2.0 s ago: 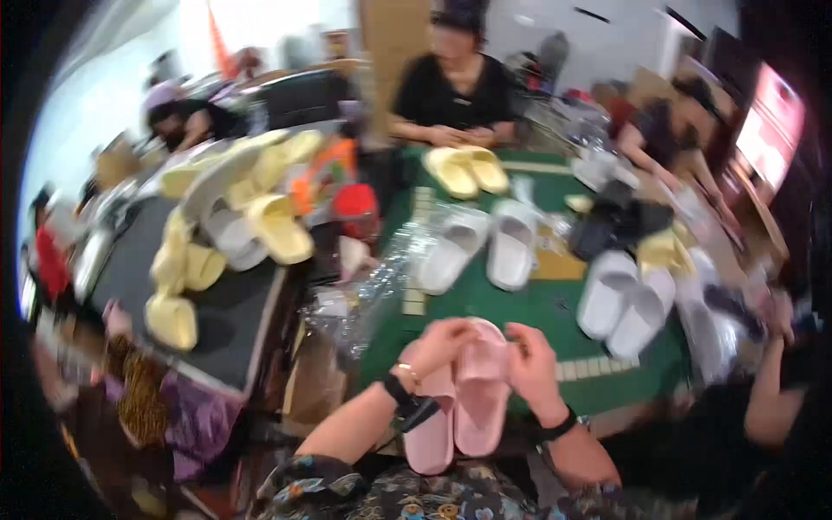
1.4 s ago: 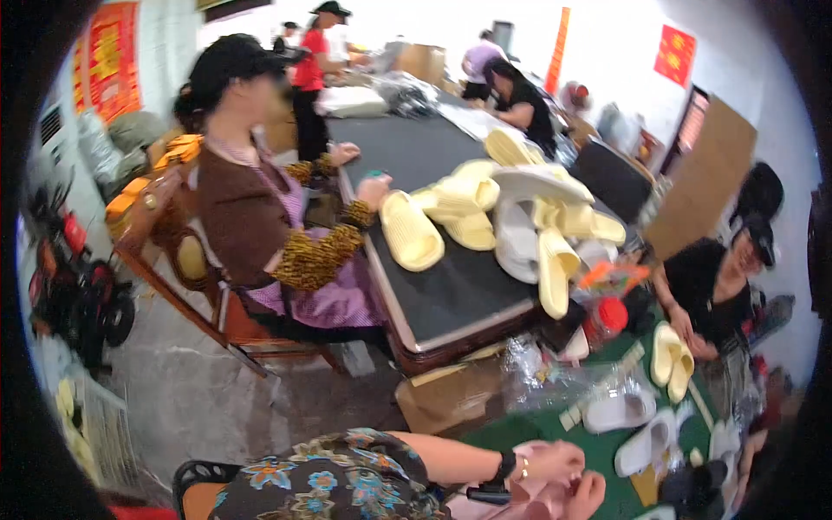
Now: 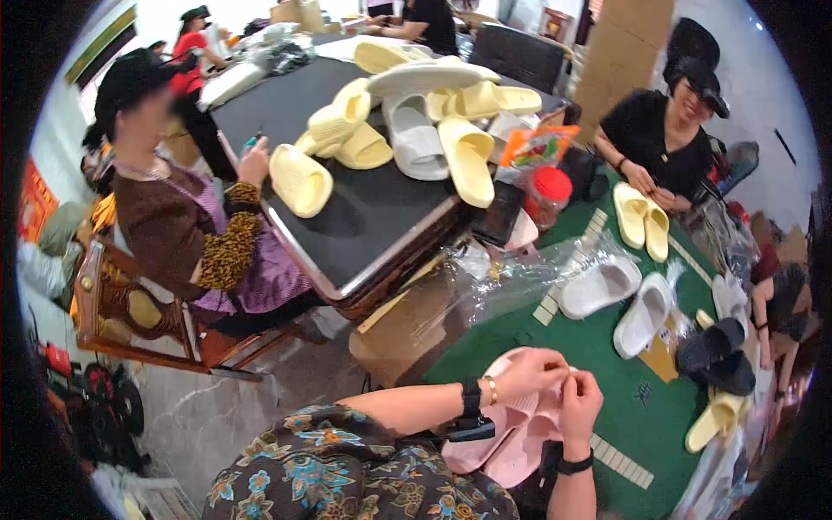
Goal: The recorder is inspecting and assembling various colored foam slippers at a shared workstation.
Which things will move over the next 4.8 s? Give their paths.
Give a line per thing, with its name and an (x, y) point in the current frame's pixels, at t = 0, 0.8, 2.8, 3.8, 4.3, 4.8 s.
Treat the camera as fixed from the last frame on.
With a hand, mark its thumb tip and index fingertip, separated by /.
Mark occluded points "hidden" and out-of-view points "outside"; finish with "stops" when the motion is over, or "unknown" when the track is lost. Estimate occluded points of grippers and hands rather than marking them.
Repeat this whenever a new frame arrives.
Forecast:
pink foam slipper: (481, 422) (486, 414) (676, 400) (667, 406) stops
pink foam slipper: (523, 439) (527, 440) (685, 446) stops
yellow foam slipper: (328, 130) (328, 130) (328, 130) (543, 350) (536, 353) (515, 375)
yellow foam slipper: (300, 179) (300, 179) (327, 189) (545, 411) (540, 404) (534, 421)
left hand: (565, 372)/(563, 370) (566, 375)/(564, 372) (298, 165)/(303, 152) (493, 363)/(501, 337) (499, 375)/(503, 347) (469, 349)/(470, 344)
right hand: (571, 377)/(567, 378) (571, 378)/(569, 378) (661, 418)/(681, 405) (587, 450)/(609, 440) (551, 425)/(588, 395) (555, 419)/(567, 388)

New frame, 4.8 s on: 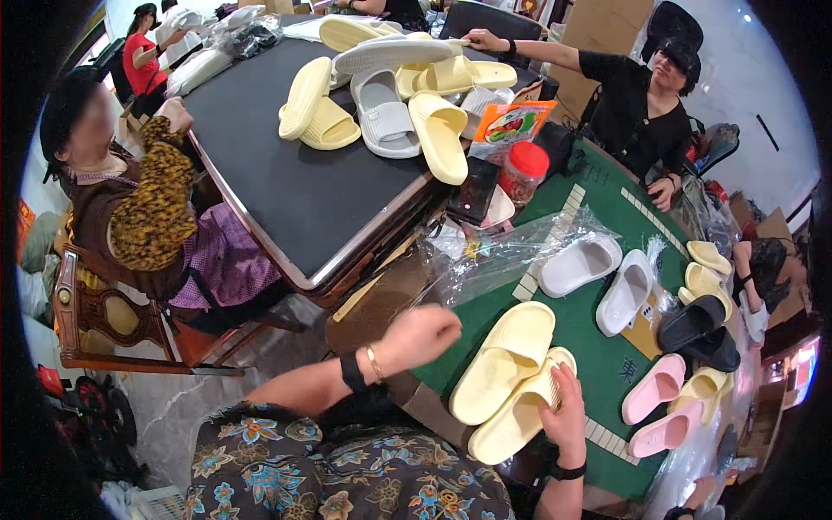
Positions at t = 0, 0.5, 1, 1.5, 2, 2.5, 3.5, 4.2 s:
left hand: (454, 335)/(454, 329) (463, 232)/(460, 234) (469, 241)/(466, 241) (473, 252)/(469, 248) (482, 215)/(477, 215) (512, 354)/(509, 352) (453, 405)/(439, 409) (494, 366)/(476, 366)
right hand: (543, 403)/(555, 372) (535, 401)/(554, 368) (537, 396)/(557, 366) (535, 399)/(555, 365) (530, 395)/(550, 361) (553, 418)/(572, 389) (486, 444)/(489, 449) (520, 407)/(525, 405)

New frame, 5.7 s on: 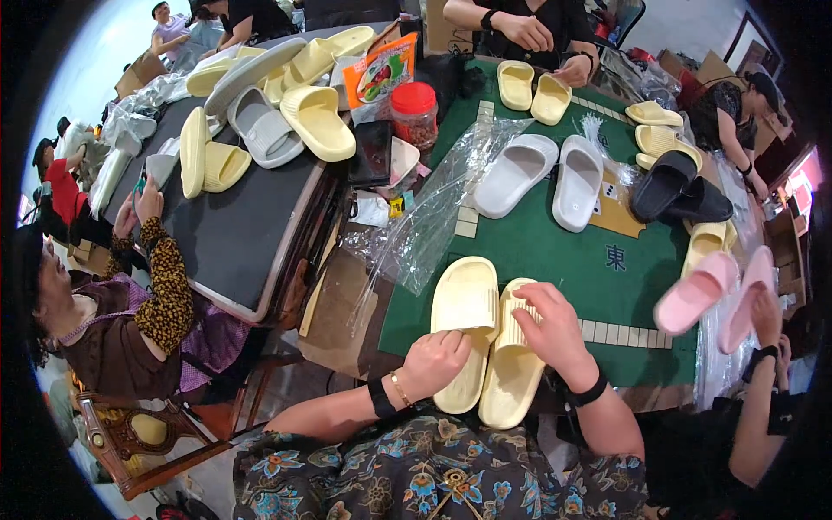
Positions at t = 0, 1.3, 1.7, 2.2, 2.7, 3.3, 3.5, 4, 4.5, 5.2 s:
left hand: (457, 353)/(462, 344) (469, 274)/(467, 261) (472, 280)/(471, 272) (478, 276)/(478, 268) (497, 286)/(496, 281) (500, 292)/(499, 287) (500, 292)/(499, 287) (503, 294)/(501, 288) (507, 296)/(505, 293) (294, 156)/(288, 161)
right hand: (516, 314)/(518, 296) (488, 287)/(478, 265) (571, 284)/(569, 281) (552, 281)/(553, 283) (526, 284)/(525, 280) (519, 289)/(518, 286) (517, 292)/(515, 290) (515, 294)/(515, 291) (517, 294)/(519, 293) (531, 350)/(544, 302)

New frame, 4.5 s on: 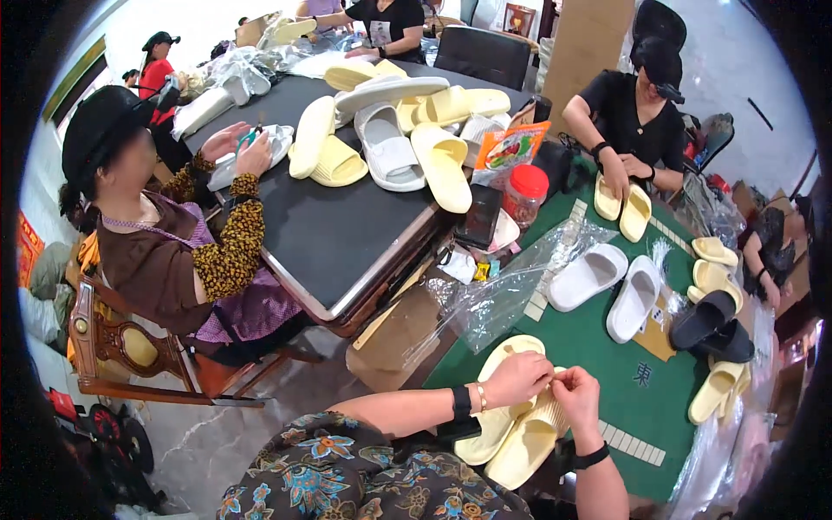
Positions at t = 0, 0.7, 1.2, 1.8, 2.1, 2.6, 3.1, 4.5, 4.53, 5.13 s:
yellow foam slipper: (498, 403) (500, 398) (672, 388) (697, 406) (697, 406) (697, 406) (697, 406) hidden hidden hidden
yellow foam slipper: (530, 435) (531, 432) (712, 404) (708, 437) (708, 437) (708, 437) (708, 437) hidden hidden hidden
light gray foam slipper: (389, 147) (387, 147) (382, 151) (385, 234) (480, 389) (513, 406) (550, 406) (501, 386) stops
light gray foam slipper: (391, 92) (391, 92) (384, 99) (433, 137) (599, 392) (588, 414) (587, 387) (548, 404) stops
left hand: (547, 379)/(546, 376) (406, 186)/(398, 188) (369, 171)/(366, 181) (325, 260)/(349, 244) (434, 360)/(449, 349) (473, 385)/(482, 376) (522, 396)/(541, 384) (428, 310)/(424, 311) (426, 308)/(422, 311) (469, 403)/(465, 398)
right hand: (555, 380)/(557, 380) (548, 431)/(573, 394) (703, 395)/(731, 381) (591, 387)/(602, 370) (630, 380)/(604, 361) (626, 419)/(630, 403) (594, 441)/(601, 432) (587, 408)/(593, 391) (588, 408)/(594, 391) (477, 403)/(473, 374)

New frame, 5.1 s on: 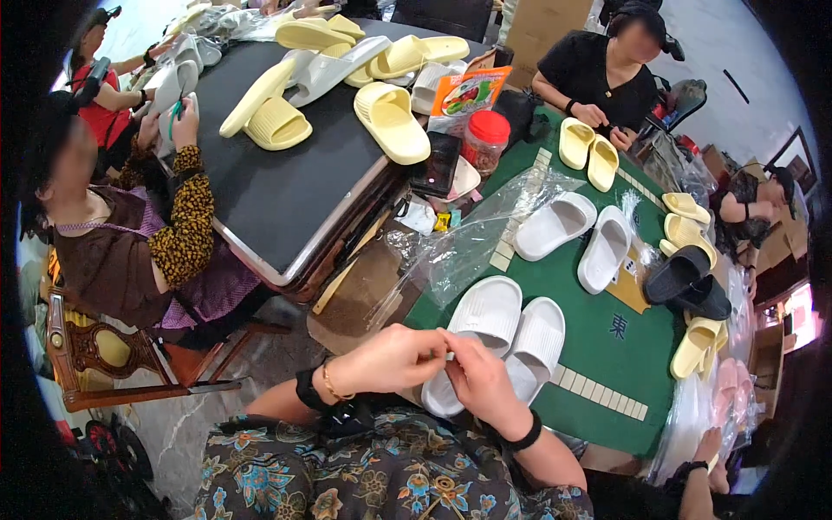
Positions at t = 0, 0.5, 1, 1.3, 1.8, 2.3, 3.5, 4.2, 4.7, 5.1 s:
light gray foam slipper: (476, 335) (476, 335) (476, 335) (476, 335) (476, 335) (476, 335) (474, 343) (484, 351) (480, 344) (484, 340)
left hand: (441, 364)/(436, 358) (416, 274)/(415, 242) (479, 385)/(490, 364) (457, 440)/(451, 429) (444, 428)/(427, 414) (478, 377)/(475, 365) (493, 279)/(499, 273) (535, 303)/(532, 301) stops
right hand: (449, 363)/(443, 332) (533, 393)/(518, 394) (543, 402)/(523, 411) (512, 409)/(490, 431) (482, 409)/(481, 439) (519, 359)/(508, 377) (565, 313)/(565, 308) (544, 303)/(544, 299) stops

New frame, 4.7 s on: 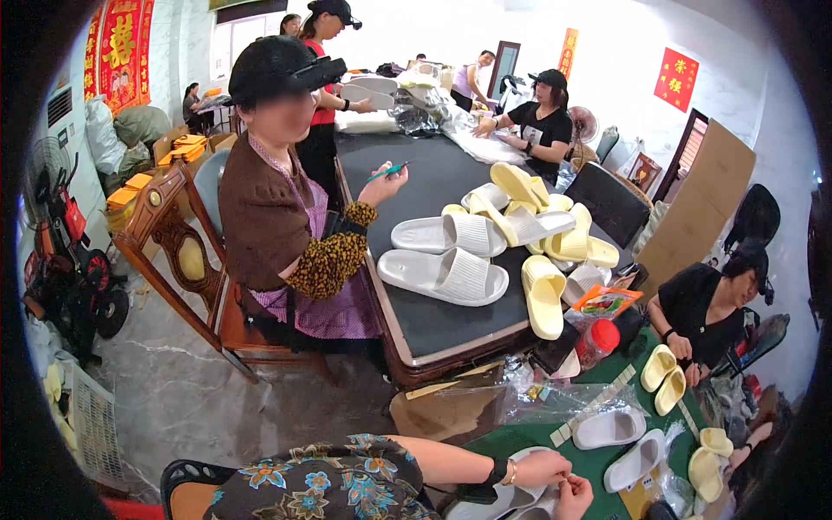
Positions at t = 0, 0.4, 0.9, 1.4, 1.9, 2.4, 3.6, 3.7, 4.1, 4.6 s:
light gray foam slipper: (501, 487) (507, 485) (508, 481) (493, 492) (492, 485) (487, 486) (532, 496) (605, 513) (638, 519) (638, 519)
light gray foam slipper: (539, 507) (545, 503) (539, 505) outside (516, 513) (518, 513) outside outside outside outside
light gray foam slipper: (449, 235) (449, 235) (449, 235) (449, 235) (449, 235) (449, 235) (457, 236) (467, 240) (551, 376) (532, 471)
light gray foam slipper: (443, 277) (443, 277) (443, 277) (443, 277) (443, 277) (443, 277) (443, 272) (445, 276) (516, 432) (526, 513)
left hand: (562, 479)/(560, 476) (558, 478)/(559, 476) (559, 475)/(557, 473) (549, 480)/(548, 478) (539, 470)/(542, 468) (546, 465)/(546, 464) (434, 245)/(440, 237) (439, 244)/(440, 239) (507, 400)/(510, 392) (507, 483)/(522, 468)
right hand: (566, 481)/(567, 478) (567, 479)/(566, 478) (566, 477)/(564, 475) (553, 483)/(553, 484) (547, 471)/(545, 473) (553, 469)/(549, 472) outside/(641, 515) outside outside/(607, 507) outside

